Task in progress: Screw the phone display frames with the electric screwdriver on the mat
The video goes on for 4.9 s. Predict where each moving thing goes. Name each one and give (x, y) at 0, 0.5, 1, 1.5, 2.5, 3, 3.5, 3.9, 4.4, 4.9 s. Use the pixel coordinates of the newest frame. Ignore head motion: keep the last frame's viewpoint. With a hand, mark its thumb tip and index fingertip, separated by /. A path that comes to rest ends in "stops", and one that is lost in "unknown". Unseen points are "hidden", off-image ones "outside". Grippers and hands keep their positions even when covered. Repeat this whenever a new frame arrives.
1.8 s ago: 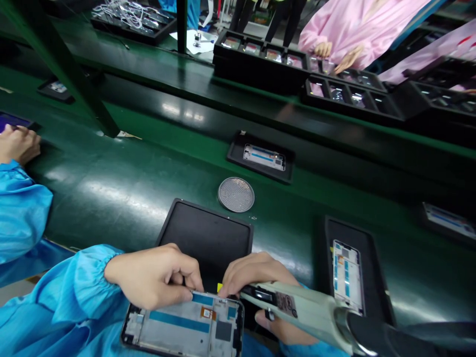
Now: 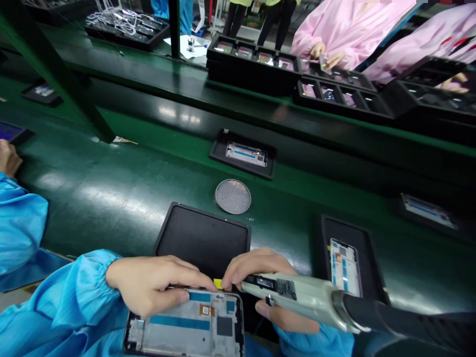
pale green electric screwdriver: (301, 297) (303, 292) (304, 289) (303, 288) (294, 312) (293, 308) (291, 311) (292, 306) (296, 301) (293, 302)
left hand: (188, 298)/(221, 297) (190, 299)/(221, 293) (190, 307)/(221, 306) (191, 303)/(218, 302) (193, 304)/(187, 312) (195, 300)/(189, 307) stops
right hand: (252, 310)/(231, 285) (256, 305)/(235, 279) (260, 302)/(237, 279) (259, 299)/(237, 275) (252, 328)/(220, 302) (253, 312)/(222, 293) (252, 324)/(220, 298) (247, 309)/(221, 288) (245, 306)/(224, 287) (241, 305)/(224, 296)

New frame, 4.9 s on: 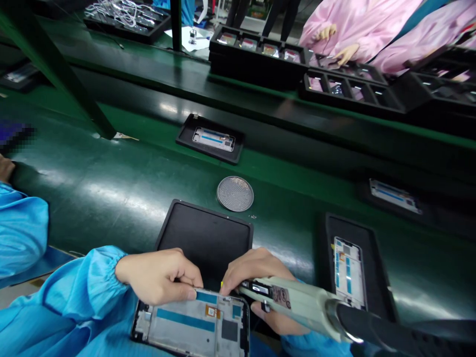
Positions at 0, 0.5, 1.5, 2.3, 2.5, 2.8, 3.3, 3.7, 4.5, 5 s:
pale green electric screwdriver: (297, 302) (298, 300) (296, 298) (301, 306) (301, 306) (299, 301) (303, 256) (300, 253) (299, 247) (299, 247)
left hand: (196, 298)/(190, 305) (197, 296)/(191, 304) (196, 297)/(192, 303) (196, 297)/(191, 304) (196, 297)/(191, 304) (196, 295)/(198, 300) (197, 290)/(222, 291) (194, 291)/(221, 289) (193, 290)/(218, 286) (194, 292)/(215, 288)
right hand: (244, 304)/(226, 295) (245, 304)/(230, 292) (240, 301)/(229, 290) (254, 311)/(230, 295) (256, 305)/(231, 292) (255, 308)/(231, 292) (262, 260)/(248, 239) (261, 256)/(247, 238) (262, 249)/(251, 230) (262, 249)/(251, 230)

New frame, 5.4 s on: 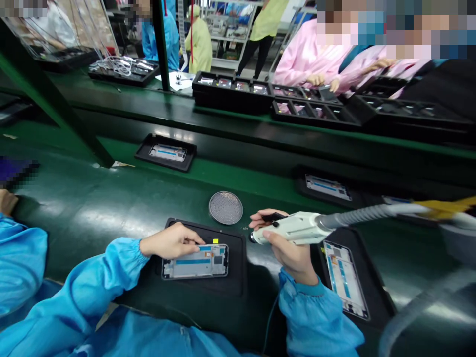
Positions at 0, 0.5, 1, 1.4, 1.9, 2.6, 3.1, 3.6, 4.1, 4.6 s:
pale green electric screwdriver: (292, 229) (316, 220) (318, 206) (329, 204) (335, 198) (304, 206) (266, 190) (265, 190) (263, 191) (256, 224)
phone display frame with blue strips: (195, 262) (200, 253) (197, 175) (201, 158) stops
black plastic tray: (201, 259) (194, 256) (201, 175) (201, 157) stops
phone display frame with blue strips: (167, 153) (167, 153) (167, 153) (167, 153) (161, 156) (212, 269) (219, 252) stops
black plastic tray with corner sticker: (165, 153) (165, 153) (165, 153) (165, 153) (155, 159) (205, 268) (209, 258) stops
left hand: (200, 249)/(205, 249) (189, 228)/(193, 229) (187, 170)/(184, 165) (175, 164)/(172, 157) (158, 180)/(161, 176) (203, 297)/(209, 263) (209, 269)/(217, 248) (211, 274)/(219, 252) (213, 268)/(217, 249) (212, 267)/(214, 253)
right hand: (261, 229)/(261, 212) (284, 218)/(287, 203) (296, 199)/(296, 192) (310, 197)/(312, 187) (314, 194)/(314, 189) (272, 196)/(282, 191) (242, 188)/(249, 184) (240, 188)/(247, 185) (241, 188)/(248, 183) (231, 226)/(232, 213)

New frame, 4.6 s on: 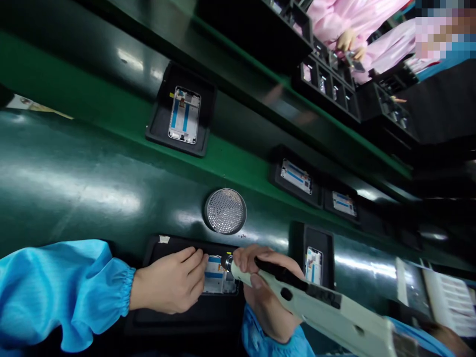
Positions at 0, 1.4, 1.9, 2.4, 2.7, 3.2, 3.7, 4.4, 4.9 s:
pale green electric screwdriver: (316, 307) (371, 329) outside outside outside outside outside outside hidden
phone display frame with blue strips: (210, 274) (210, 274) (225, 318) (222, 318) (218, 312) (214, 310) (210, 307) (205, 294) (178, 262)
black plastic tray with corner sticker: (190, 285) (190, 285) (190, 285) (190, 285) (190, 285) (190, 285) (190, 285) (190, 285) (177, 273)
left hand: (200, 293)/(203, 272) (202, 289)/(211, 273) (206, 340)/(224, 320) (208, 347)/(225, 325) (208, 339)/(229, 320) (207, 339)/(229, 322) (213, 338)/(236, 323) (207, 321)/(232, 309) (175, 246)/(172, 242)
right hand: (250, 273)/(260, 260) (289, 280)/(303, 271) outside (436, 350)/(462, 342) (419, 339)/(443, 330) (402, 328)/(439, 330) (405, 327)/(415, 312) (381, 307)/(405, 301) unknown

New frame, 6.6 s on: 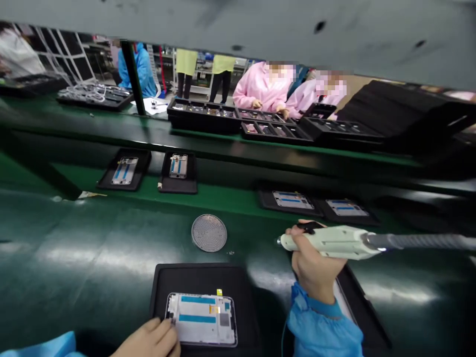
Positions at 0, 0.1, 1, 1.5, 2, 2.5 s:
pale green electric screwdriver: (331, 242) (316, 243) (228, 218) (232, 219) (235, 254) (229, 252)
phone display frame with blue strips: (201, 319) (207, 300) stops
left hand: (182, 339)/(181, 335) (192, 342)/(190, 320) (200, 308)/(204, 277) stops
right hand: (290, 226)/(301, 224) (275, 225)/(286, 223) (209, 217)/(212, 210) (214, 220)/(217, 210) (213, 254)/(213, 241) (209, 253)/(208, 241)

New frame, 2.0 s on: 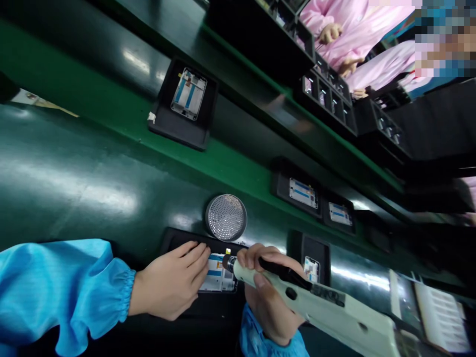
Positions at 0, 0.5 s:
pale green electric screwdriver: (316, 306) (304, 299)

